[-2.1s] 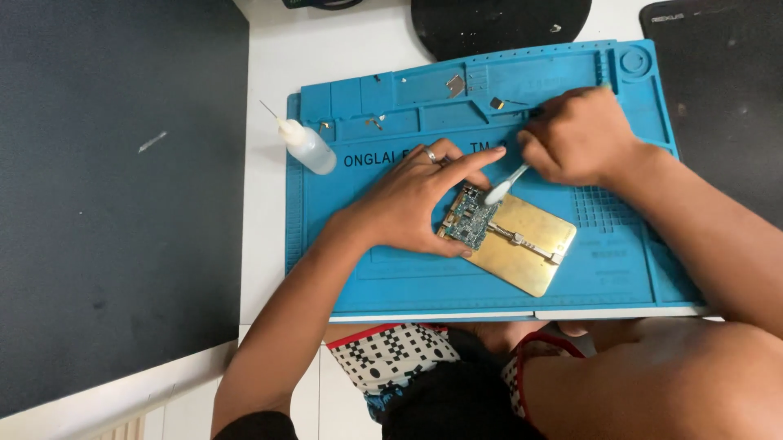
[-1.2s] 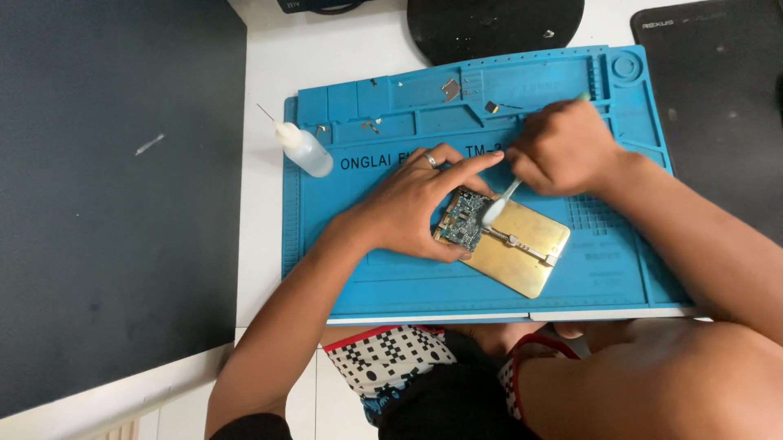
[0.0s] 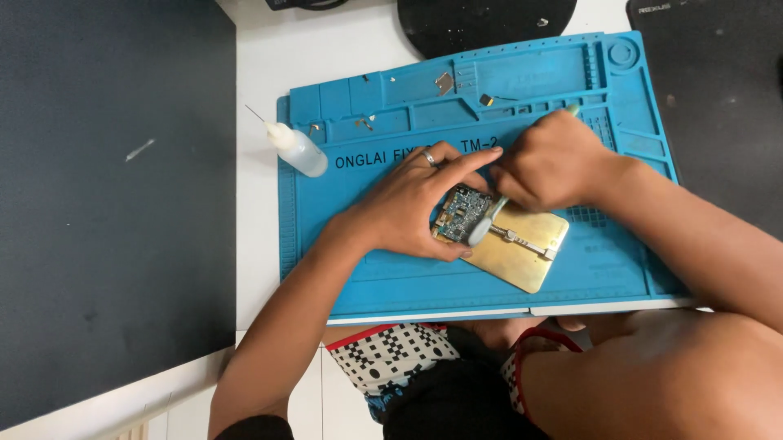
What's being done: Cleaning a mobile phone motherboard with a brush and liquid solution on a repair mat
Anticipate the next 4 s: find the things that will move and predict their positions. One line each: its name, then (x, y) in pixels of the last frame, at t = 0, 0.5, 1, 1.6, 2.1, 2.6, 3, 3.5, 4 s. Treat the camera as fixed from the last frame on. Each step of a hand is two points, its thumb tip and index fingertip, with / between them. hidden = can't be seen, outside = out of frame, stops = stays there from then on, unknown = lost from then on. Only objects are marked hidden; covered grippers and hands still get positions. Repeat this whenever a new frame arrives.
white and green toothbrush: (504, 199) (517, 184) (512, 190) (528, 168) (499, 207) (513, 173) (503, 172) (513, 167) (489, 197)
left hand: (463, 251)/(499, 154) (465, 253)/(500, 156) (465, 252)/(498, 155) (462, 253)/(499, 157) (454, 247)/(494, 156) (450, 245)/(485, 148) (449, 245)/(481, 146) stops
right hand: (498, 166)/(544, 179) (508, 153)/(553, 163) (506, 161)/(548, 170) (518, 139)/(565, 152) (495, 168)/(538, 178) (505, 144)/(543, 156) (498, 145)/(537, 156) (505, 143)/(541, 156) (481, 166)/(520, 175)

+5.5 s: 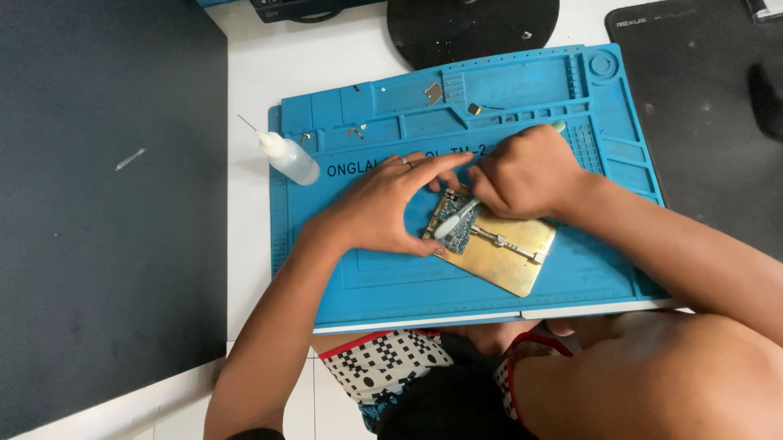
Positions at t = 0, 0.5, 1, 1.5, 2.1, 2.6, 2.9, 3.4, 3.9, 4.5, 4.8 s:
white and green toothbrush: (476, 200) (482, 188) (493, 161) (487, 180) (486, 182) (490, 169) (488, 171) (492, 165) (488, 187) (488, 185) (474, 200)
left hand: (439, 254)/(471, 159) (442, 254)/(470, 160) (442, 257)/(461, 146) (442, 258)/(458, 137) (441, 258)/(463, 142) (442, 262)/(467, 143) (444, 263)/(466, 144) (443, 260)/(462, 138) (444, 258)/(462, 139) (439, 261)/(468, 142) (441, 263)/(468, 143)
right hand: (475, 171)/(510, 182) (479, 152)/(517, 170) (487, 137)/(521, 154) (483, 156)/(505, 166) (485, 153)/(512, 161) (488, 144)/(516, 160) (489, 144)/(520, 156) (493, 138)/(523, 151) (484, 160)/(516, 171) (486, 155)/(518, 166) (472, 175)/(507, 183)

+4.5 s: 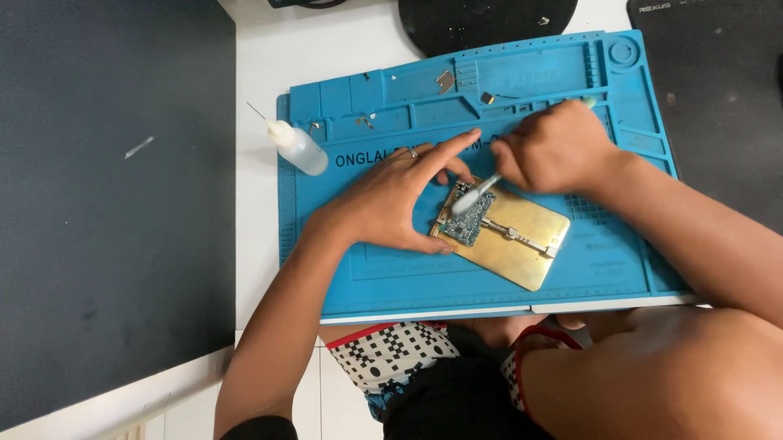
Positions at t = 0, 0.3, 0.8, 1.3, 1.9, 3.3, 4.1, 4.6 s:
white and green toothbrush: (498, 176) (483, 191) (503, 166) (501, 169) (496, 176) (496, 190) (498, 197) (510, 172)
left hand: (447, 253)/(478, 132) (449, 255)/(479, 132) (451, 251)/(474, 130) (450, 252)/(475, 131) (449, 253)/(472, 133) (451, 253)/(481, 144) stops
right hand: (496, 145)/(529, 156) (482, 166)/(518, 174) (499, 137)/(537, 154) (496, 144)/(537, 160) (489, 146)/(538, 162) (490, 160)/(532, 170) (492, 161)/(526, 169) (502, 142)/(542, 153)

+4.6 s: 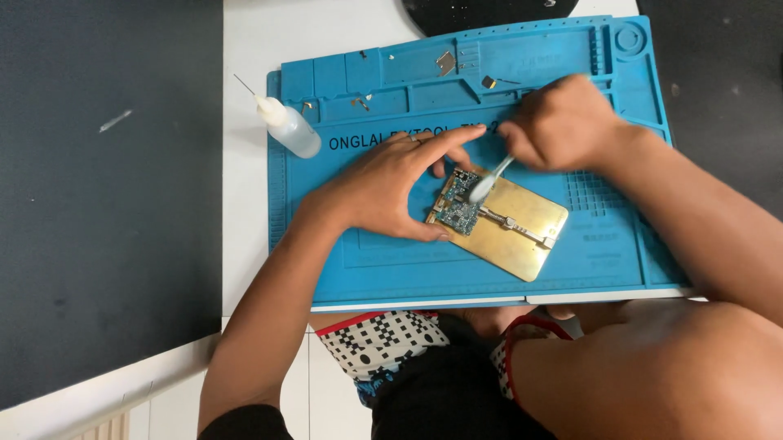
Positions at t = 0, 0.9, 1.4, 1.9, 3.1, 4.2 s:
white and green toothbrush: (509, 160) (509, 168) (499, 181) (508, 143) (508, 159) (538, 112)
needle-tip plastic squeeze bottle: (291, 130) (291, 130) (291, 130) (304, 125) (388, 124) (384, 121)
left hand: (446, 239)/(484, 132) (182, 72)/(238, 44) (218, 94)/(303, 75) (259, 106)/(327, 110) (412, 106)/(433, 111) (406, 104)/(427, 109)
right hand: (503, 128)/(543, 141) (501, 140)/(544, 154) (492, 144)/(538, 157) (502, 115)/(542, 135) (504, 125)/(547, 141) (550, 72)/(591, 104)

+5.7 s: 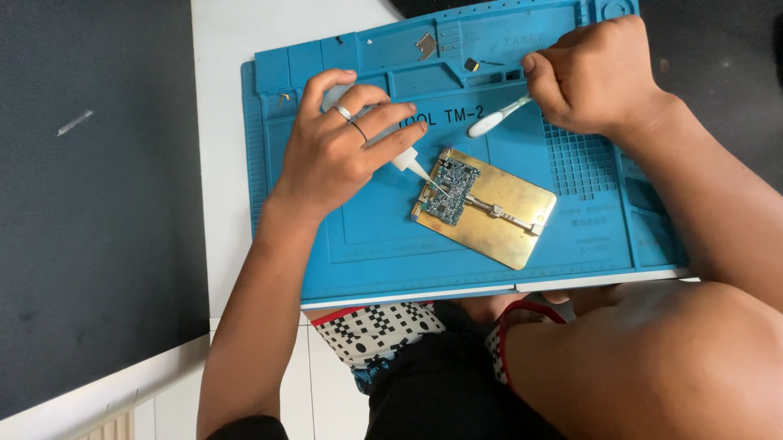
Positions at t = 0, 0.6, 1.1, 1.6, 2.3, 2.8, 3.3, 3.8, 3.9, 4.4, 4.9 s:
white and green toothbrush: (522, 101) (522, 102) (521, 102) (521, 103) (486, 169) (495, 157) (497, 152) (497, 155) (484, 179) (498, 133) (474, 179)
needle-tip plastic squeeze bottle: (373, 128) (373, 130) (360, 124) (361, 127) (349, 117) (292, 78) (242, 106) (268, 118) (270, 119) (269, 126) (269, 126)
left hand: (403, 111)/(419, 124) (404, 118)/(417, 133) (391, 113)/(404, 125) (394, 115)/(407, 129) (348, 104)/(391, 85) (327, 76)/(295, 45) (246, 52)/(251, 64) (288, 67)/(288, 71) (289, 69)/(290, 70) (211, 85)/(226, 41) (427, 233)/(433, 132)
right hand: (530, 59)/(572, 87) (528, 60)/(572, 87) (526, 61)/(569, 89) (526, 63)/(562, 89) (482, 126)/(523, 139) (485, 123)/(529, 136) (488, 115)/(529, 124) (489, 119)/(527, 132) (477, 133)/(518, 144) (490, 102)/(531, 118) (468, 137)/(510, 148)

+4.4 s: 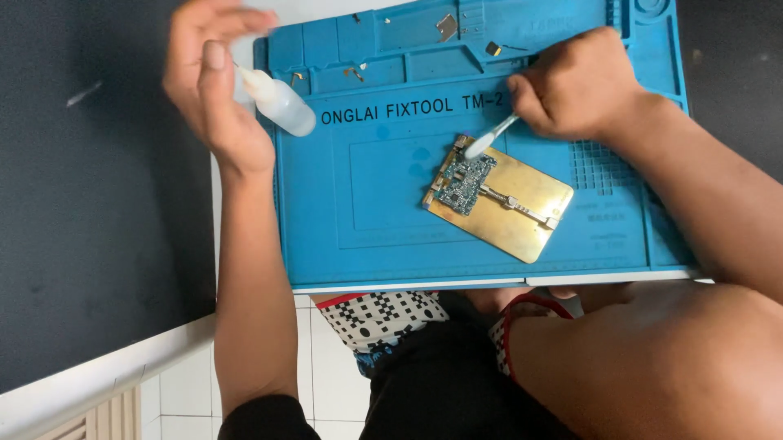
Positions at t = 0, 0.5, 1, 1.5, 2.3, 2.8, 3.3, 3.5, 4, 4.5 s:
white and green toothbrush: (513, 119) (486, 166) (499, 121) (489, 161) (524, 123) (496, 151) (583, 10) (572, 26) (552, 41) (503, 164)
left hand: (220, 55)/(237, 10) (438, 218)/(448, 114) (445, 220)/(469, 91) (450, 227)/(477, 92) (439, 151)/(454, 88) (447, 225)/(476, 110) (442, 184)/(478, 115) (467, 187)/(486, 140) (428, 113)/(433, 48) (431, 170)/(458, 95)
right hand: (507, 86)/(548, 104) (482, 122)/(525, 135) (498, 93)/(534, 113) (487, 117)/(531, 137) (527, 77)/(561, 103) (491, 109)/(528, 120) outside/(567, 66) outside/(563, 70) (578, 4)/(556, 80) (495, 134)/(531, 135)

